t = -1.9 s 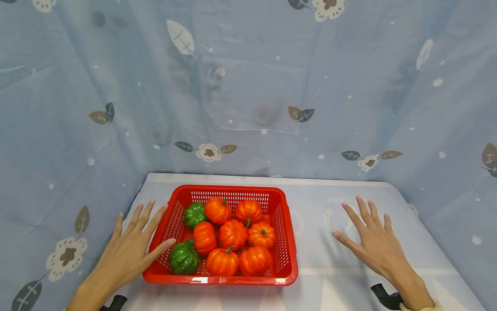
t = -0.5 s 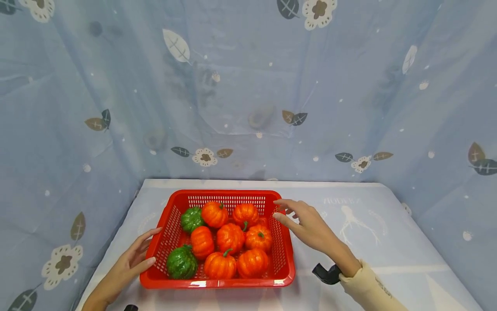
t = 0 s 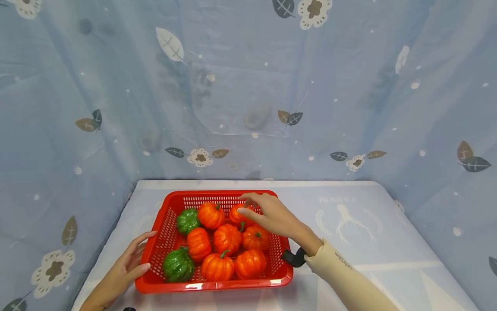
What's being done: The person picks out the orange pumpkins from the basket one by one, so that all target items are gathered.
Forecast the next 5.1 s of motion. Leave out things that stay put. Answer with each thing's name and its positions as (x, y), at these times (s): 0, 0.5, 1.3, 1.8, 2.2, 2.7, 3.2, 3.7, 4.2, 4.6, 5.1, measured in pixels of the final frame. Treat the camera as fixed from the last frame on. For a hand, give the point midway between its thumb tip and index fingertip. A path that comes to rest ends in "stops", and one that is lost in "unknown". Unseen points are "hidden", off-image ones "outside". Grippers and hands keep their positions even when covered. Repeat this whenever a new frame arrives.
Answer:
orange toy pumpkin: (211, 215) (211, 215) (209, 215) (207, 216) (204, 208) (208, 201) (227, 199) (250, 197) (271, 196) (286, 195) (299, 199)
right hand: (236, 207) (213, 208) (205, 216) (203, 215) (199, 206) (203, 200) (221, 197) (246, 197) (267, 195) (284, 195) (297, 198)

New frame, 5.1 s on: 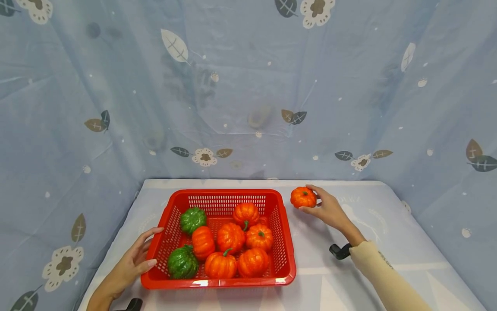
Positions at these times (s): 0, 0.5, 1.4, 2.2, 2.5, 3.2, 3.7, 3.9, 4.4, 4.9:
right hand: (301, 197) (307, 200) (309, 195) (280, 193) (263, 197) (222, 216) (199, 235) (192, 241) stops

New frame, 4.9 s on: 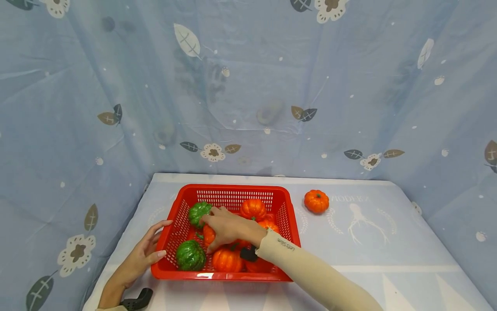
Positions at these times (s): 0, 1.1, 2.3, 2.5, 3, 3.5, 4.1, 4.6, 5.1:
orange toy pumpkin: (213, 234) (233, 210) (284, 198) (292, 197) (311, 202) (325, 210) (346, 208) (343, 204) (343, 203)
right hand: (200, 239) (226, 210) (280, 197) (289, 197) (308, 200) (323, 208) (346, 205) (343, 200) (344, 199)

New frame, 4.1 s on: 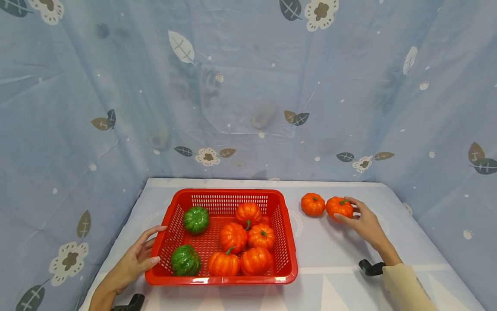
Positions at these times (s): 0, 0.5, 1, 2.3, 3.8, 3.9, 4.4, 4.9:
right hand: (339, 207) (337, 202) (337, 201) (283, 194) (219, 237) (219, 237) (217, 245) (225, 243)

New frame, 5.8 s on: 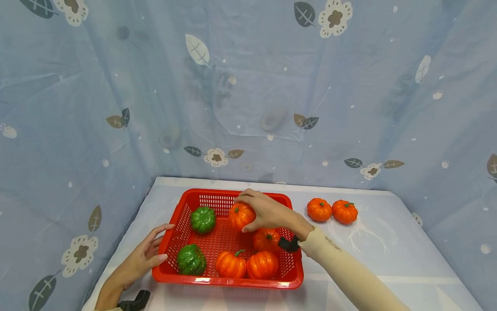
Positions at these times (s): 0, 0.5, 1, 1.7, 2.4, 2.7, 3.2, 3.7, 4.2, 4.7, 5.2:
orange toy pumpkin: (242, 217) (256, 213) (271, 208) (295, 205) (324, 210) (334, 220) (346, 227) (368, 228) (376, 220) (371, 216) (371, 217)
right hand: (236, 216) (250, 213) (265, 207) (291, 204) (321, 209) (331, 218) (344, 225) (366, 227) (376, 218) (373, 214) (379, 210)

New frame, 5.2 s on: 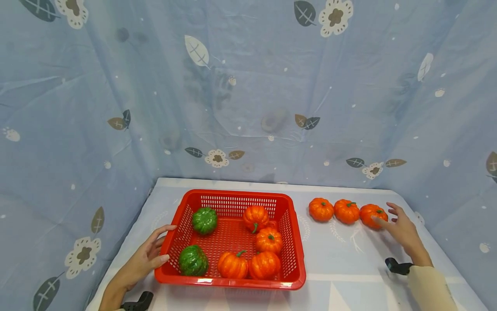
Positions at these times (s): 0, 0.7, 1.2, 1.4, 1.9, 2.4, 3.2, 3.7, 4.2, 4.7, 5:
orange toy pumpkin: (256, 219) (256, 219) (256, 219) (256, 219) (256, 219) (256, 219) (254, 219) (252, 216) (250, 212) (262, 206) (273, 206)
right hand: (381, 210) (350, 194) (312, 190) (297, 190) (264, 202) (247, 216) (250, 223) (244, 218) (245, 211) (255, 204) (268, 203)

